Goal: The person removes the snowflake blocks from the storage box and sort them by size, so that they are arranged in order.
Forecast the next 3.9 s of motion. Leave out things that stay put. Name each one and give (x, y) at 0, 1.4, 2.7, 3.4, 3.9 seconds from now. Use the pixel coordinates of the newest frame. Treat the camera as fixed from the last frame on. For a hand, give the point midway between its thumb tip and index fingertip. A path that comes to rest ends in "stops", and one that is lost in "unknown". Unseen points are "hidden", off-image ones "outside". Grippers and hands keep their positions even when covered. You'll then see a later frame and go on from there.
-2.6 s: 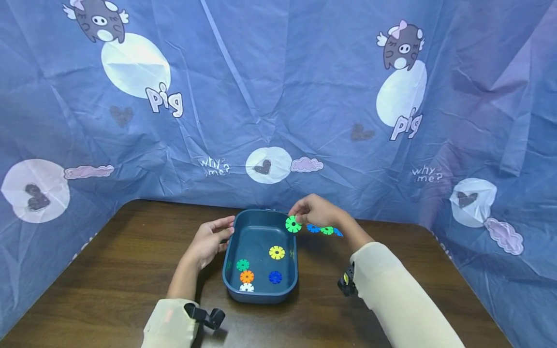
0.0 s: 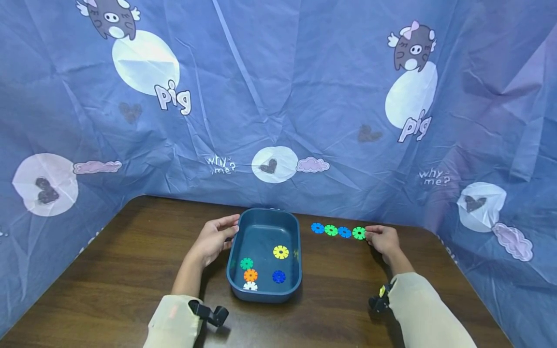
right hand: (358, 229) (358, 227) (305, 219) (270, 232) (270, 241)

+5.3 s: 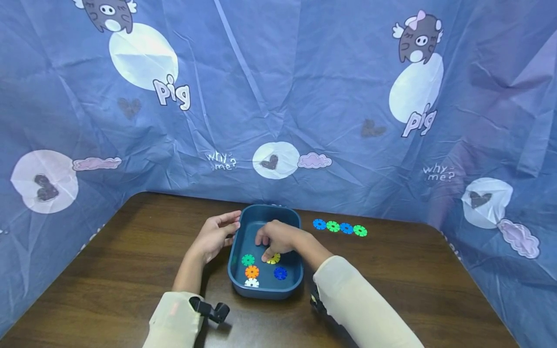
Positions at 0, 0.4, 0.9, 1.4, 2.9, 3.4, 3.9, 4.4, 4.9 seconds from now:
yellow snowflake block: (273, 258) (271, 256) (261, 257) (258, 257) (258, 255) (265, 241) (290, 225) (324, 220) (360, 221)
right hand: (258, 249) (262, 250) (257, 253) (253, 254) (256, 245) (265, 230) (289, 216) (322, 212) (358, 215)

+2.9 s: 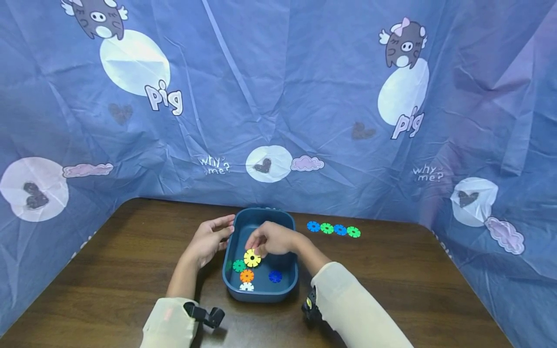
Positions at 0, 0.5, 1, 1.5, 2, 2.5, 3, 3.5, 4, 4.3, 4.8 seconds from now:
yellow snowflake block: (252, 258) (260, 244) (284, 227) (317, 222) (353, 222) (370, 229) (368, 233) stops
right hand: (250, 248) (259, 233) (283, 218) (316, 214) (351, 216) (368, 223) (366, 229) (366, 229) (369, 229) (367, 227) (339, 221)

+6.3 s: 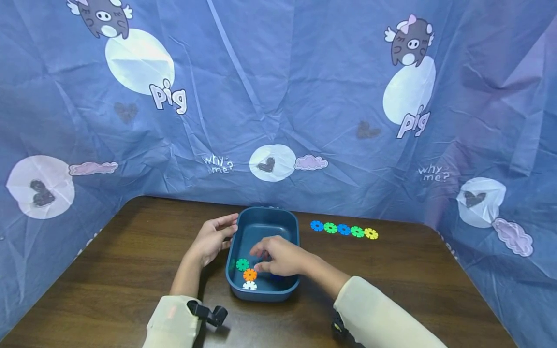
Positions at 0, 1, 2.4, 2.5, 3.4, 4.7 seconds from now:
dark green snowflake block: (242, 264) (252, 259) (251, 254) (251, 251) (287, 224) (374, 218)
right hand: (251, 257) (250, 257) (248, 246) (249, 244) (285, 218) (370, 214)

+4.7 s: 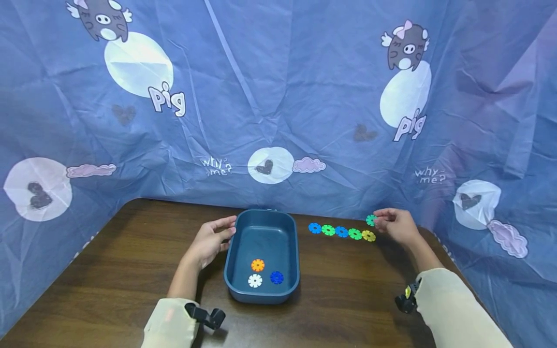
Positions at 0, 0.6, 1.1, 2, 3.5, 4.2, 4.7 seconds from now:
dark green snowflake block: (372, 220) (386, 234) (384, 237) stops
right hand: (368, 216) (382, 229) (380, 231) (379, 233) (326, 227) (282, 236) (262, 246)

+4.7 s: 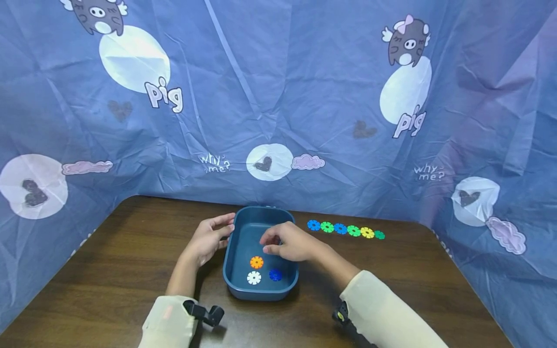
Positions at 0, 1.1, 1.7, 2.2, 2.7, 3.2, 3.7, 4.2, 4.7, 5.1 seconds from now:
orange snowflake block: (257, 262) (256, 262) (256, 261) (256, 260) (254, 258) (268, 240) (299, 227) (336, 221) (369, 225) (384, 232)
right hand: (261, 244) (252, 258) (255, 259) (252, 259) (251, 250) (265, 233) (294, 222) (330, 216) (363, 220) (379, 227)

